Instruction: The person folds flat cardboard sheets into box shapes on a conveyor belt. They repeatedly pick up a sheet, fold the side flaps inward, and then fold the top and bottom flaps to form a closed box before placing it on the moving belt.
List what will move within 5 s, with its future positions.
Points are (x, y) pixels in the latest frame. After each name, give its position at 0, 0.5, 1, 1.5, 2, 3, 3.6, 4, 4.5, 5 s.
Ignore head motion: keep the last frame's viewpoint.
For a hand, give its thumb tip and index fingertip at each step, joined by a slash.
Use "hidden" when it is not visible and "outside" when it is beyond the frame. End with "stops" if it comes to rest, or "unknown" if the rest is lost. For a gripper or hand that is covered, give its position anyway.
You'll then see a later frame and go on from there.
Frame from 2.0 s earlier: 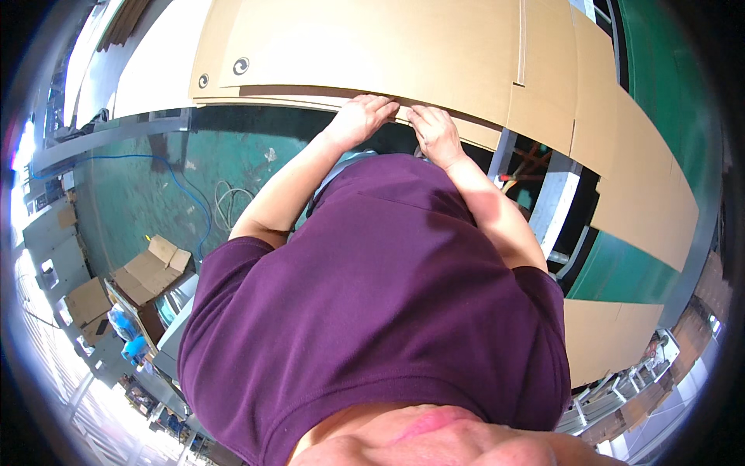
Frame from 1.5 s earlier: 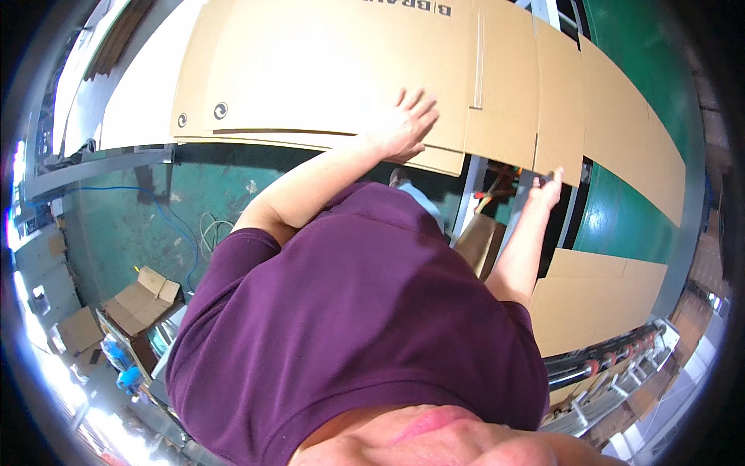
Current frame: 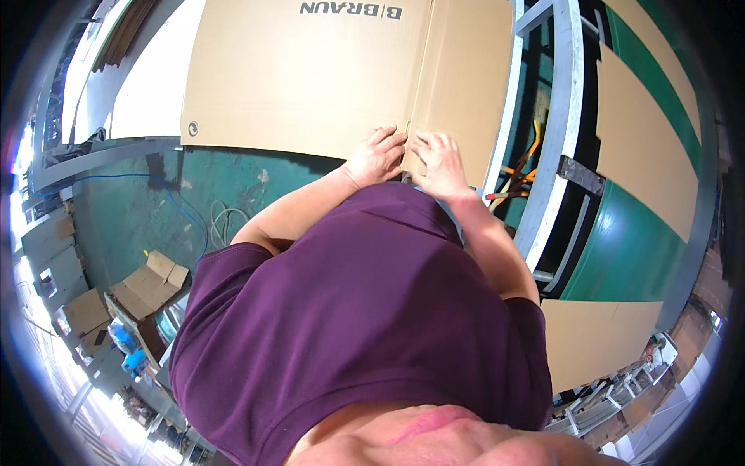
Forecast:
brown B|BRAUN cardboard box blank: (347, 72) (345, 69) (361, 51) (361, 51) (361, 51) (361, 51) (361, 51) hidden hidden hidden
brown B|BRAUN cardboard box blank: (600, 338) (600, 338) (600, 338) (670, 264) (680, 291) (651, 124) (395, 93) (352, 69) (347, 71) (336, 74)
left hand: (398, 169)/(404, 147) (386, 166)/(399, 140) (365, 159)/(379, 135) (367, 123)/(376, 114) (408, 118)/(420, 109) (360, 138)/(370, 125) (378, 155)/(385, 132) (355, 184)/(362, 167) (387, 170)/(399, 150) (388, 170)/(395, 149)
right hand: (417, 167)/(414, 145) (451, 102)/(501, 86) (548, 254)/(560, 254) (597, 215)/(604, 209) (699, 323)/(686, 335) (654, 146)/(656, 140) (377, 177)/(379, 156) (322, 147)/(309, 153) (516, 135)/(522, 125) (481, 113)/(485, 95)

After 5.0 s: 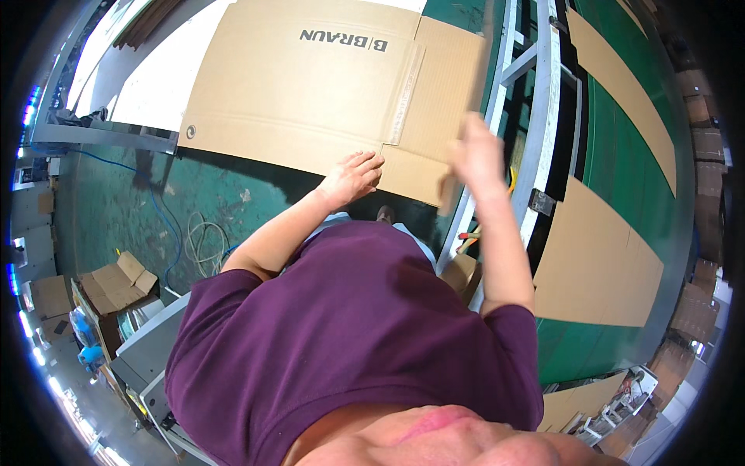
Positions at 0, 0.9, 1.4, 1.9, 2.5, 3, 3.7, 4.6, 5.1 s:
brown B|BRAUN cardboard box blank: (338, 96) (340, 107) (342, 120) (344, 122) (347, 103) (340, 95) (377, 87) stops
brown B|BRAUN cardboard box blank: hidden hidden hidden hidden (591, 327) (591, 327) (591, 327) (609, 307) (644, 283)
left hand: (371, 190)/(380, 170) (234, 82)/(216, 80) (194, 62)/(197, 75) (189, 65)/(181, 89) (244, 70)/(233, 64) (370, 192)/(380, 164) (354, 184)/(366, 162) (347, 176)/(357, 150) (350, 176)/(362, 154)
right hand: (461, 139)/(465, 124) (457, 105)/(483, 101) (466, 106)/(477, 101) (450, 101)/(479, 99) (453, 95)/(474, 91) (448, 95)/(481, 95) (516, 269)/(526, 276) (522, 311)/(528, 310) (649, 351)/(664, 334)

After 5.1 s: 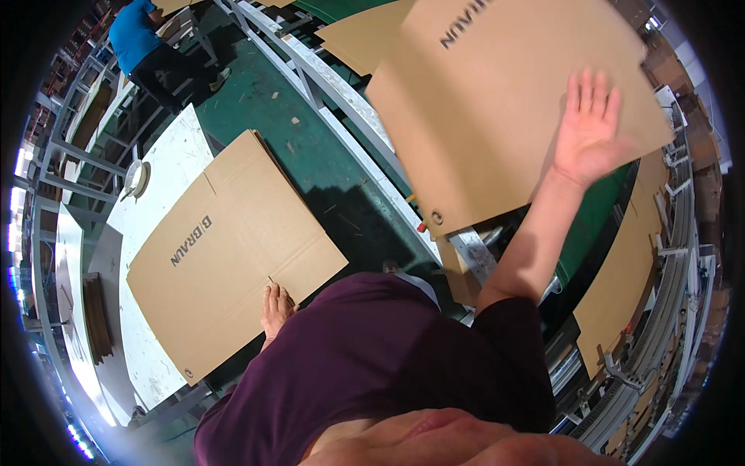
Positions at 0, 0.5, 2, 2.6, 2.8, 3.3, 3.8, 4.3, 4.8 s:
brown B|BRAUN cardboard box blank: (512, 105) (470, 133) (228, 279) (223, 281) (226, 276) (237, 274) (251, 275) stops
left hand: (293, 306)/(280, 288) (292, 313)/(279, 293) (304, 347)/(299, 334) (311, 304)/(304, 293) (311, 302)/(304, 290) (239, 306)/(220, 299) (153, 334)/(162, 339) (154, 338)/(166, 354) (182, 306)/(174, 307)
right hand: (606, 131)/(602, 89) (494, 183)/(490, 176) (259, 339)/(256, 341) (298, 192)/(290, 180) (270, 241)/(269, 233) (283, 215)/(284, 189) (284, 176)/(295, 164) (287, 182)/(299, 163) (281, 176)/(292, 164)

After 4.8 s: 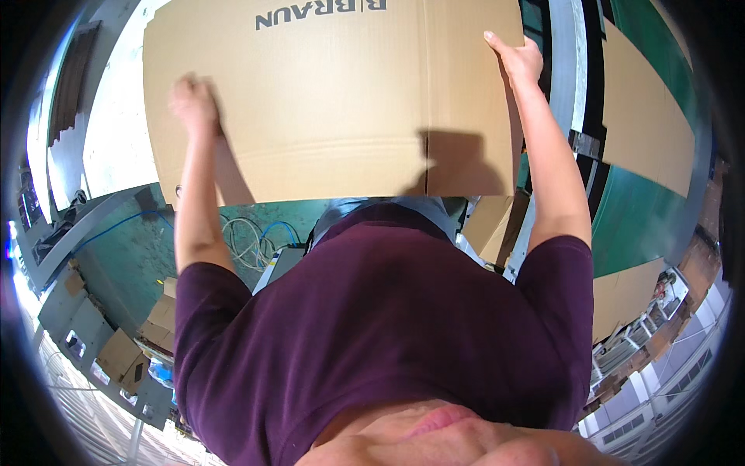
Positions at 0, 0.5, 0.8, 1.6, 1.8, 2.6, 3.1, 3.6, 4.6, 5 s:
brown B|BRAUN cardboard box blank: (335, 93) (336, 93) (354, 71) (332, 60) (332, 60) (332, 60) (332, 60) hidden hidden hidden
brown B|BRAUN cardboard box blank: (624, 297) (624, 297) (624, 297) (688, 275) (669, 233) (631, 68) (364, 89) (339, 111) (362, 102) (341, 104)
left hand: (205, 86)/(191, 82) (422, 187)/(429, 158) (396, 179)/(406, 165) (388, 171)/(393, 154) (401, 179)/(408, 163) (408, 183)/(416, 160) (422, 176)/(425, 157) (419, 180)/(422, 162) (416, 197)/(430, 172) (411, 195)/(420, 174)
right hand: (486, 36)/(500, 35) (483, 45)/(519, 42) (533, 117)/(543, 110) (654, 303)/(661, 301) (677, 311)/(674, 311) (595, 114)/(599, 105) (389, 189)/(380, 182) (382, 206)/(372, 191) (544, 126)/(561, 109) (538, 125)/(549, 109)

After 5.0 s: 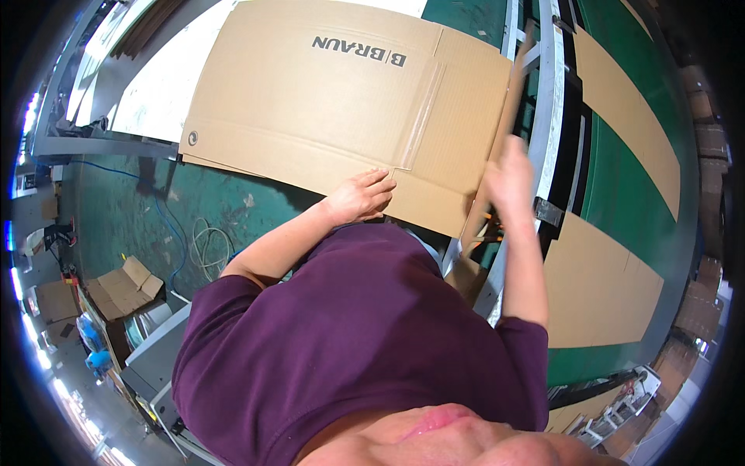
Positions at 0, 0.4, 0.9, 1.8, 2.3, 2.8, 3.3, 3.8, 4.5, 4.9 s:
brown B|BRAUN cardboard box blank: (347, 111) (347, 107) (343, 121) (347, 132) (345, 119) (350, 121) (376, 98) stops
brown B|BRAUN cardboard box blank: hidden hidden hidden (585, 307) (585, 307) (585, 307) (585, 307) (665, 259) (559, 172) (610, 179)
left hand: (378, 215)/(390, 195) (379, 214)/(391, 179) (220, 73)/(209, 76) (199, 64)/(192, 84) (318, 124)/(320, 104) (381, 208)/(393, 183) (349, 199)/(369, 176) (355, 165)/(361, 160) (394, 160)/(404, 153) (374, 168)/(384, 158)
right hand: (493, 160)/(504, 148) (414, 146)/(426, 143) (478, 119)/(495, 118) (472, 121)/(489, 124) (472, 110)/(491, 113) (459, 118)/(493, 117) (551, 286)/(562, 277) (640, 309)/(646, 319) (536, 222)/(534, 227) (612, 202)/(610, 205)

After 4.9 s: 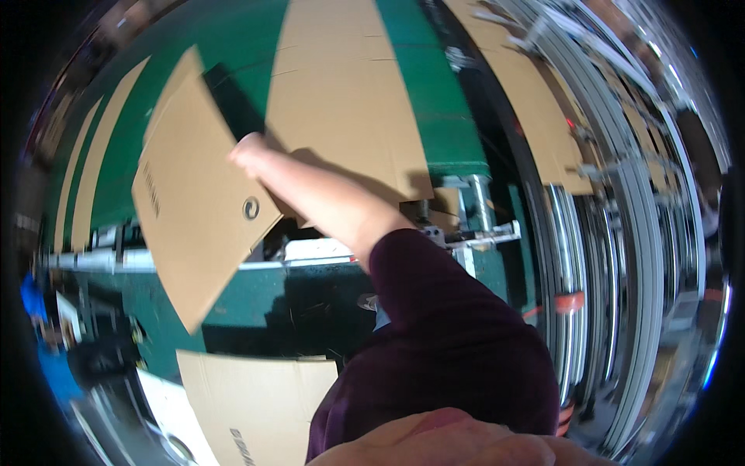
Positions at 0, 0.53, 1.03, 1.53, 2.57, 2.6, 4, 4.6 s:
brown B|BRAUN cardboard box blank: (198, 192) (208, 375) (290, 442) (296, 444) (291, 451) (289, 451) (288, 436) (286, 443)
left hand: (327, 409)/(315, 408) (351, 408)/(330, 409) (346, 403)/(333, 400) (400, 421)/(387, 419) (351, 398)/(334, 401) (352, 398)/(334, 400) (358, 401)/(315, 412) (356, 399)/(314, 407)
right hand: (214, 178)/(219, 176) (279, 417)/(258, 400) (348, 445)/(338, 444) (360, 457)/(376, 458) (296, 402)/(291, 396) (295, 400)/(289, 396) (310, 411)/(296, 410) (280, 406)/(265, 407)

